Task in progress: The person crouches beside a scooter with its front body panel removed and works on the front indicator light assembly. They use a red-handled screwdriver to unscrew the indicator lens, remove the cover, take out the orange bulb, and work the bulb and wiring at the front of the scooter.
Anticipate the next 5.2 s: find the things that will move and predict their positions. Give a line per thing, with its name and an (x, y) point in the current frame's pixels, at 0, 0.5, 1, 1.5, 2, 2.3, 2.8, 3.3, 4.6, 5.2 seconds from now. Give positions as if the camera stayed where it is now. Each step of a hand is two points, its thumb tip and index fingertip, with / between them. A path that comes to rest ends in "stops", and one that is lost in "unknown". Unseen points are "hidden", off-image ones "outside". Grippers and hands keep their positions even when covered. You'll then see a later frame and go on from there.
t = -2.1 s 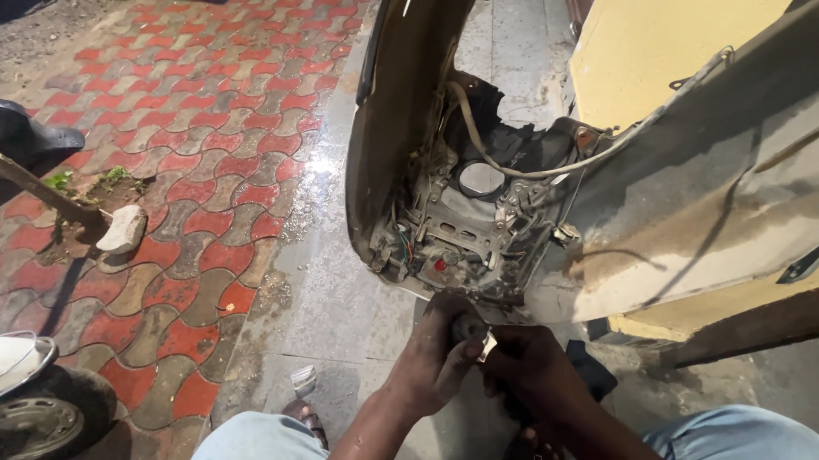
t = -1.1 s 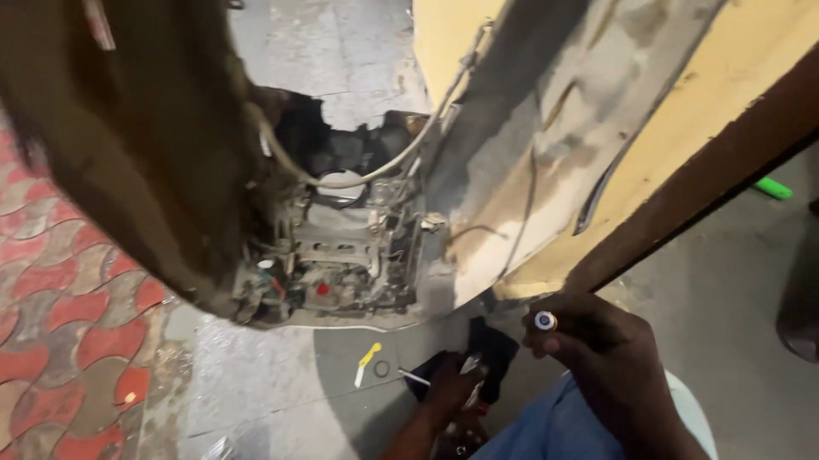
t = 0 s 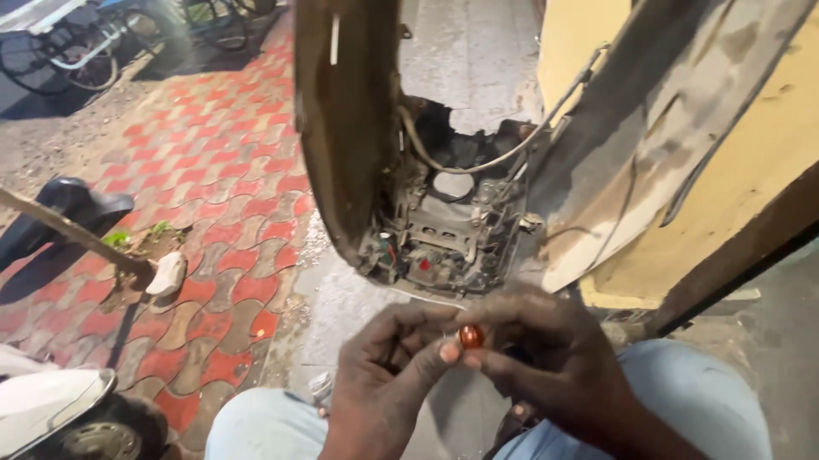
orange indicator bulb: (470, 336) (293, 260) (390, 267) (425, 255) (443, 242) (512, 231) (467, 213) (453, 243) (432, 262) (450, 235)
left hand: (453, 347)/(449, 316) (283, 303)/(239, 273) (373, 329)/(304, 312) (397, 295)/(360, 266) (415, 272)/(385, 245) (455, 254)/(417, 222) (470, 247)/(435, 226) (425, 265)/(420, 246) (399, 280)/(387, 253) (405, 290)/(390, 280)
right hand: (483, 364)/(473, 321) (387, 317)/(382, 225) (452, 305)/(437, 224) (467, 286)/(466, 217) (465, 289)/(465, 233) (519, 272)/(531, 227) (562, 276)/(566, 225) (510, 278)/(518, 220) (450, 262)/(442, 247) (458, 231)/(454, 236)

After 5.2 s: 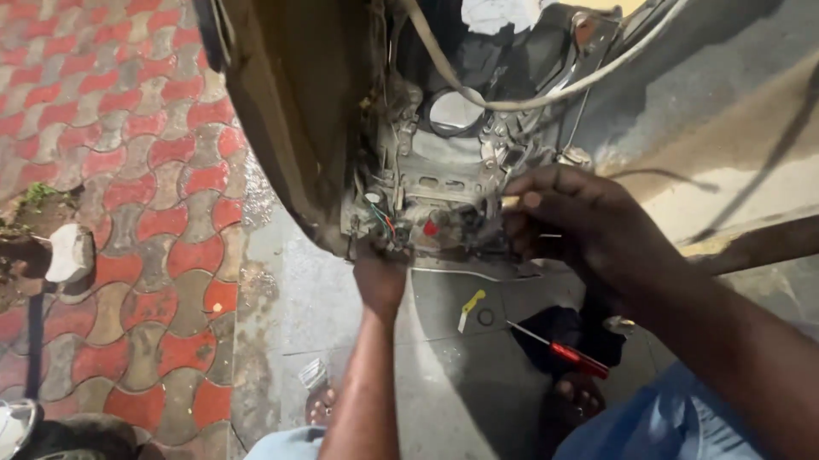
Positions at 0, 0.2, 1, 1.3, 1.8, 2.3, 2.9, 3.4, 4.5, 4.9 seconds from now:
orange indicator bulb: (512, 202) (495, 229) (446, 229) (433, 235) (434, 239) (438, 231) (430, 245) stops
round bulb socket with wires: hidden hidden (410, 235) (414, 238) (414, 236) (400, 241) (404, 246) (415, 244) (418, 250) (422, 248)
left hand: (408, 247)/(385, 236) (413, 241)/(387, 223) (391, 234)/(398, 238) (395, 232)/(406, 237) (395, 232)/(400, 233) (387, 237)/(402, 233) (390, 236)/(405, 233) (400, 238)/(398, 244) (415, 243)/(422, 240) (411, 241)/(418, 240)
right hand: (531, 196)/(517, 201) (511, 226)/(499, 224) (450, 241)/(451, 226) (436, 247)/(438, 233) (444, 249)/(441, 232) (447, 246)/(446, 227) (442, 254)/(437, 239) (439, 248)/(436, 236) (436, 250)/(432, 245) (434, 262)/(438, 247)

